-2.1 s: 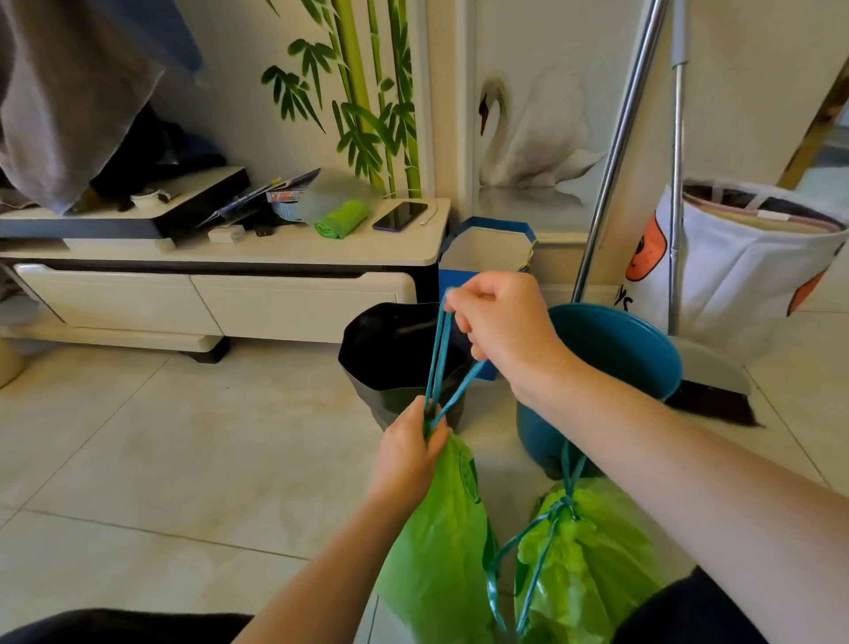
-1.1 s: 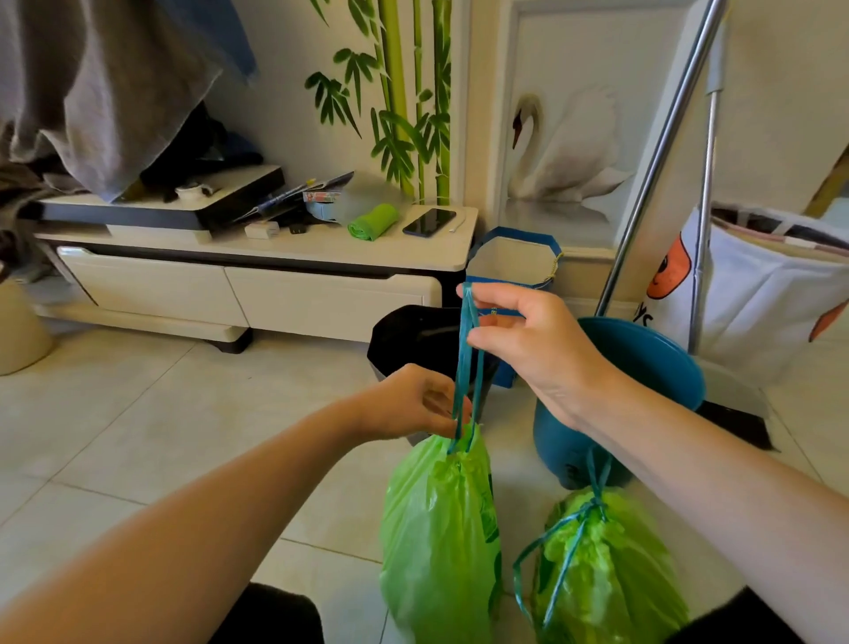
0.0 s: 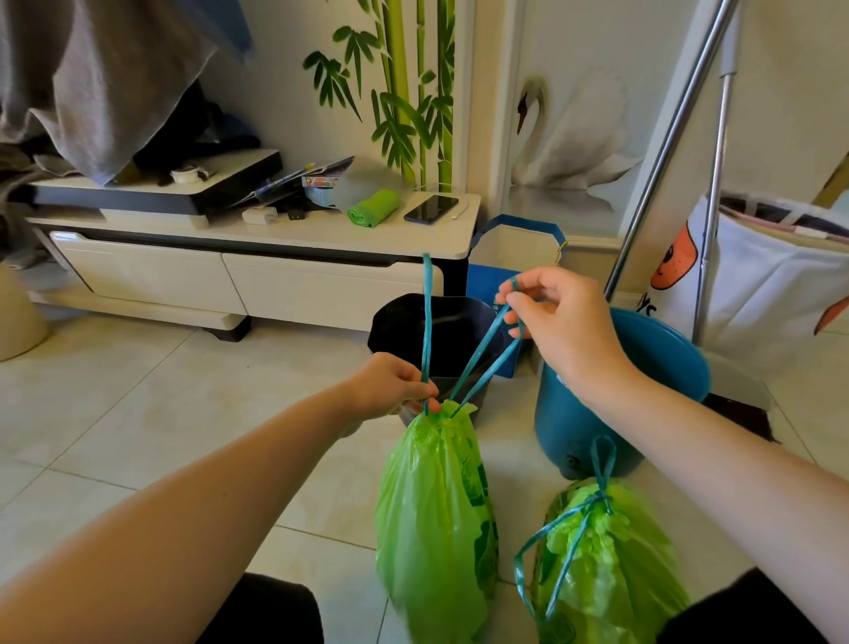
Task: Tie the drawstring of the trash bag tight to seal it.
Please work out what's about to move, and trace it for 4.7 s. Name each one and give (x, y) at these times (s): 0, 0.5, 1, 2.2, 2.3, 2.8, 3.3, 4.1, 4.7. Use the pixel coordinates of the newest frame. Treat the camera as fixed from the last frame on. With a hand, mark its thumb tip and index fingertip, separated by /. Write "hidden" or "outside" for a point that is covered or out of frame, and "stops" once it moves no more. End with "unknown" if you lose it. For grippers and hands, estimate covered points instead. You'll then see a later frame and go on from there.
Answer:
green drawstring trash bag: (436, 520) (442, 529) (438, 536) (433, 531) (432, 528) (423, 526) (422, 530) (424, 523) (419, 522)
left hand: (432, 388)/(423, 401) (473, 428)/(464, 422) (467, 404)/(460, 432) (426, 411)/(424, 399) (422, 404)/(419, 396) (418, 386)/(410, 385) (414, 389)/(404, 387) (420, 396)/(410, 398) (395, 391)/(398, 396)
right hand: (514, 294)/(502, 290) (482, 291)/(471, 285) (487, 330)/(478, 328) (425, 413)/(423, 408) (422, 410)/(423, 407) (425, 396)/(428, 408) (408, 405)/(410, 403) (419, 395)/(415, 394) (412, 391)/(408, 382)

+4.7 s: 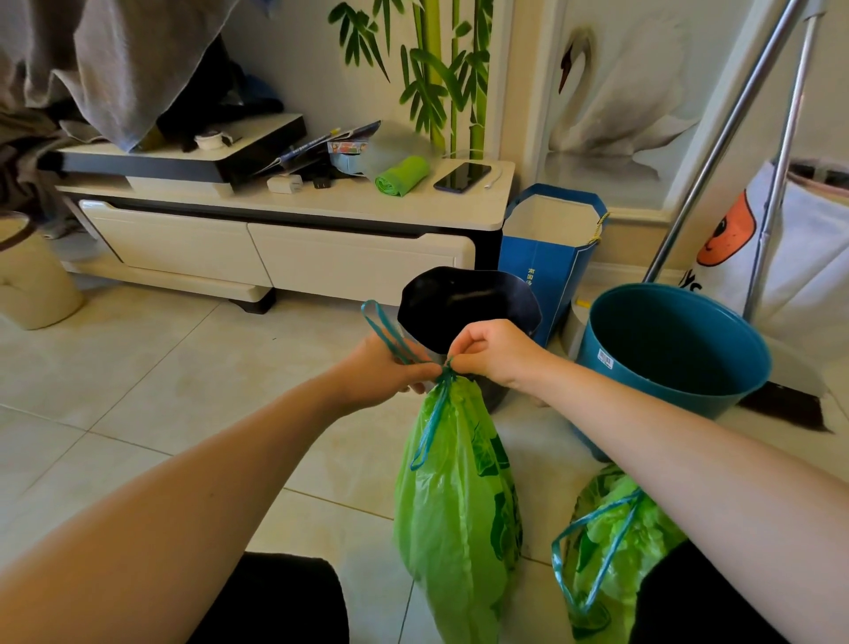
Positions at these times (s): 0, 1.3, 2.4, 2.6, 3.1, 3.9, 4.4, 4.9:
green drawstring trash bag: (459, 502) (468, 506) (496, 508) (496, 514) (492, 521) (483, 525) (496, 477) (536, 407)
green drawstring trash bag: (618, 547) (618, 547) (618, 547) (618, 547) (618, 547) (660, 596) (638, 533) (661, 495)
left hand: (434, 367)/(436, 373) (408, 377)/(412, 383) (564, 336)/(556, 263) (572, 326)/(567, 331) (531, 302)/(522, 307) (546, 318)/(558, 312) (555, 306)/(557, 298) (554, 356)/(552, 361)
right hand: (450, 367)/(448, 359) (520, 341)/(507, 342) (570, 300)/(553, 298) (593, 301)/(579, 294) (621, 425)/(635, 392) (592, 457)/(605, 470) (560, 339)/(556, 346) (610, 334)/(622, 342)

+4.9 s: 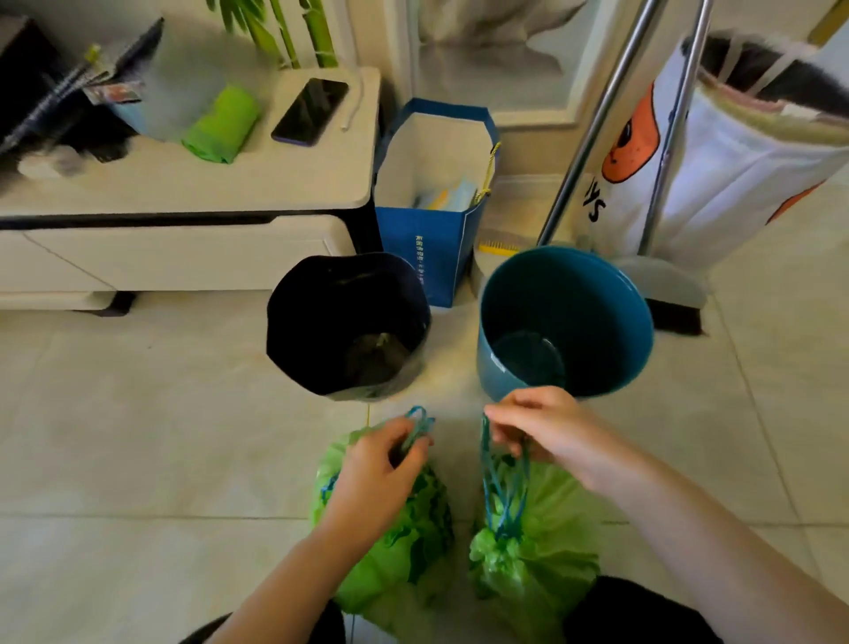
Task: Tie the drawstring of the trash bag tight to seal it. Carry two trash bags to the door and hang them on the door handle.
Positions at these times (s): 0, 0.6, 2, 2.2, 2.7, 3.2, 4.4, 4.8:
green drawstring trash bag: (405, 531) (491, 641) hidden hidden hidden hidden hidden hidden
green drawstring trash bag: (536, 551) (689, 621) hidden hidden hidden hidden hidden hidden
left hand: (426, 439)/(420, 461) (450, 584)/outside unknown
right hand: (480, 412)/(489, 431) outside unknown

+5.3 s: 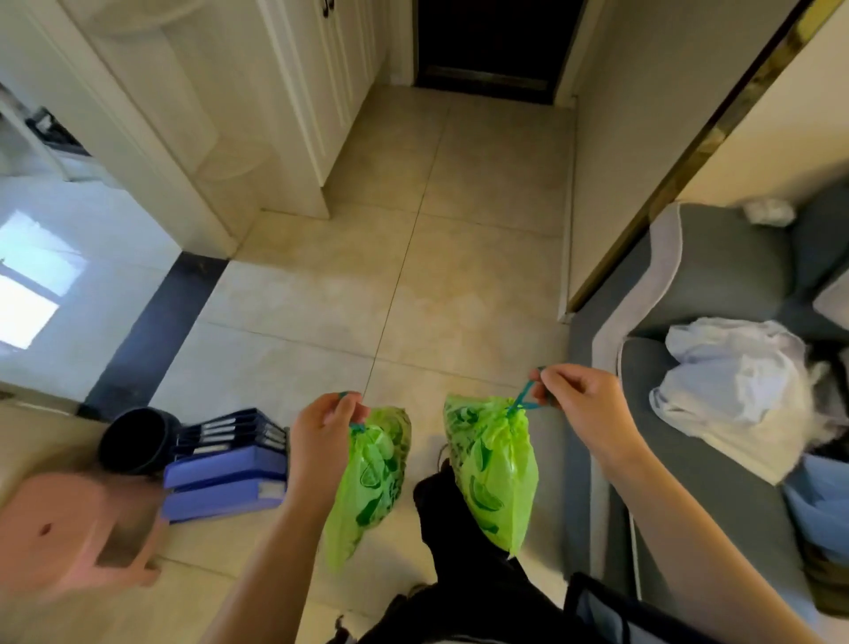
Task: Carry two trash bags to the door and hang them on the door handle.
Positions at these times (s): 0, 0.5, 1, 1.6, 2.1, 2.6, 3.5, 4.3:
green drawstring trash bag: (370, 478) (395, 236) (406, 102) (440, 10) outside outside outside outside
green drawstring trash bag: (494, 465) (501, 235) (493, 99) (503, 15) outside outside outside outside
left hand: (350, 400)/(366, 404) (367, 190)/(379, 189) (394, 67)/(404, 68) outside outside outside outside outside
right hand: (547, 375)/(532, 380) (518, 178)/(511, 176) (515, 62)/(511, 64) outside outside outside outside outside

